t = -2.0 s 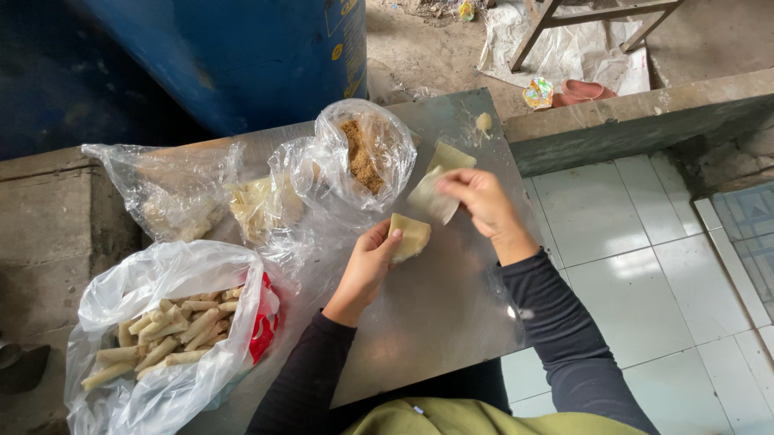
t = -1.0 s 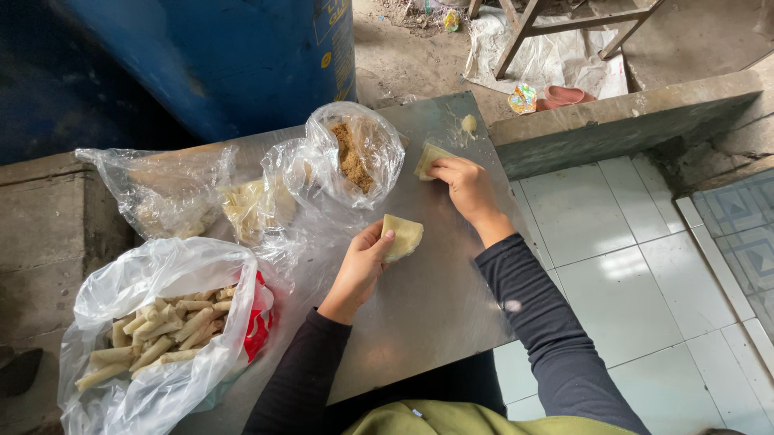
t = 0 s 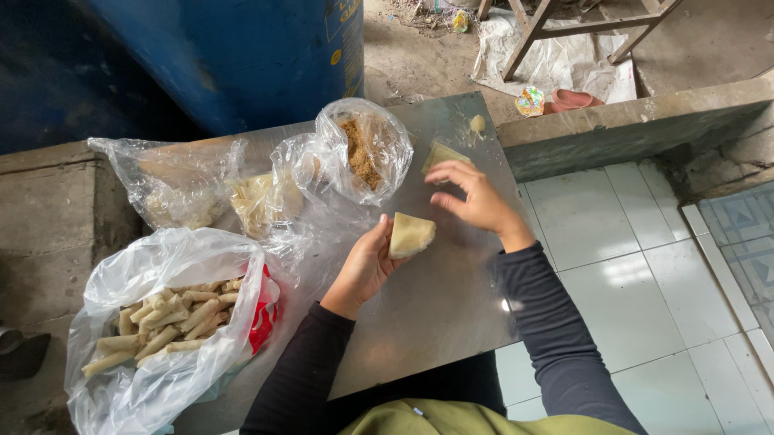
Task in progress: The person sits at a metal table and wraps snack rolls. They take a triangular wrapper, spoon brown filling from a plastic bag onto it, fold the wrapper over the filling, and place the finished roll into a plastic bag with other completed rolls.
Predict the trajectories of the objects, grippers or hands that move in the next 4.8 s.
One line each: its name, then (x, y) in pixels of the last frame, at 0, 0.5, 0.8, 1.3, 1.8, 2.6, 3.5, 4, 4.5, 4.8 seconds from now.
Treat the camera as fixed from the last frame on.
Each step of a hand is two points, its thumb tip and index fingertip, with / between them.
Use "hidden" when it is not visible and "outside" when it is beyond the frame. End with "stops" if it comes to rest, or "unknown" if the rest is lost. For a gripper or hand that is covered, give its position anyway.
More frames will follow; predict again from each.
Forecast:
thin pale triangular wrapper: hidden hidden hidden (476, 145) (445, 163) (447, 165) hidden hidden hidden hidden
left hand: (385, 218)/(412, 222) (406, 258)/(416, 219) (405, 233)/(410, 216) (400, 232)/(408, 217) (401, 232)/(408, 217) (405, 255)/(413, 218) (403, 253)/(409, 215) (403, 251)/(407, 214) (405, 249)/(409, 214) (402, 238)/(411, 214)
right hand: (435, 201)/(430, 183) (422, 239)/(417, 238) (415, 243)/(413, 237) (480, 152)/(479, 142) (454, 180)/(444, 175) (413, 245)/(407, 234) (458, 178)/(448, 174) (452, 187)/(444, 183) (427, 218)/(426, 198) (420, 236)/(414, 234)

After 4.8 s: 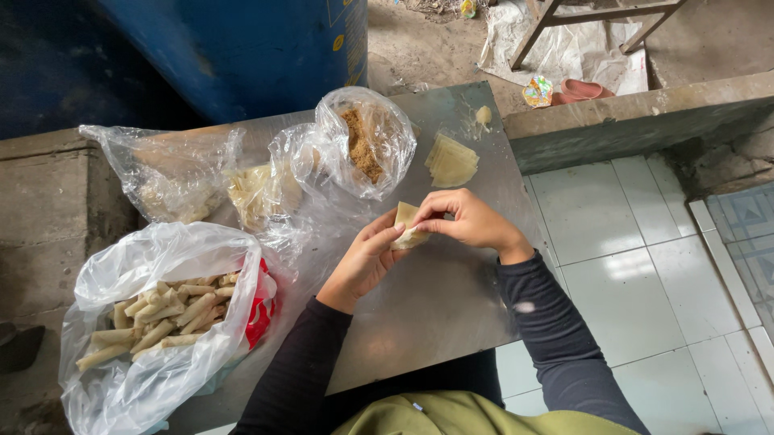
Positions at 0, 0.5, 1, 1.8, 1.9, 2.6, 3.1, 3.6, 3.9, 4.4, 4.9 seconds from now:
stack of pale triangular wrappers: (409, 226) (406, 227) (403, 226) (395, 217) (397, 215) (405, 222) (407, 223) (407, 223) (406, 224) (407, 225) (415, 227)
thin pale triangular wrapper: hidden hidden (410, 229) (404, 217) (405, 217) (473, 156) (451, 161) stops
left hand: (403, 232)/(413, 207) (406, 229)/(408, 206) (408, 235)/(404, 204) (402, 228)/(390, 195) (404, 226)/(393, 196) (396, 220)/(399, 203) (400, 222)/(402, 206) (400, 222)/(399, 205) (399, 222)/(400, 206) (400, 223)/(400, 206) (385, 211)/(413, 208)
right hand: (421, 230)/(416, 227) (415, 223)/(411, 224) (414, 220)/(408, 221) (408, 213)/(407, 213) (410, 210)/(410, 210) (471, 153)/(470, 149) (459, 183)/(450, 179) (479, 163)/(475, 157) (474, 173)/(479, 169) (474, 169)/(478, 167) (448, 185)/(455, 164)

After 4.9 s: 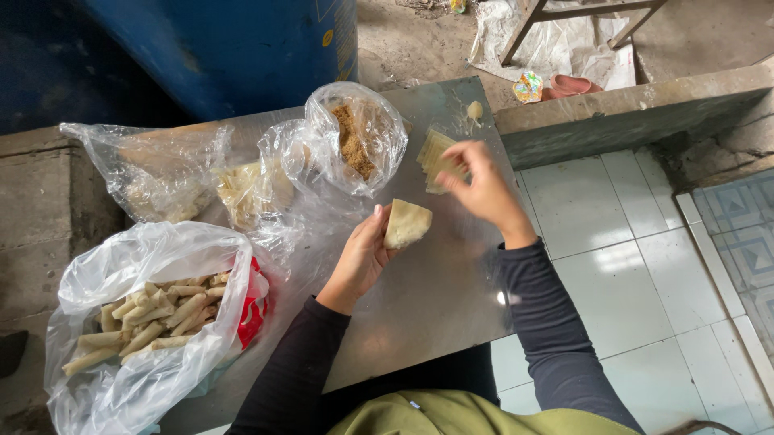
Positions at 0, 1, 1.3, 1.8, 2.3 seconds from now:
stack of pale triangular wrappers: (408, 224) (398, 225) (399, 233) stops
left hand: (377, 208)/(406, 204) (406, 230)/(393, 201) (399, 221)/(392, 205) (406, 226)/(395, 210) (397, 219)/(395, 208)
right hand: (440, 181)/(447, 160) (417, 194)/(412, 197) (409, 218)/(404, 206) (414, 229)/(406, 217) (435, 208)/(423, 205)

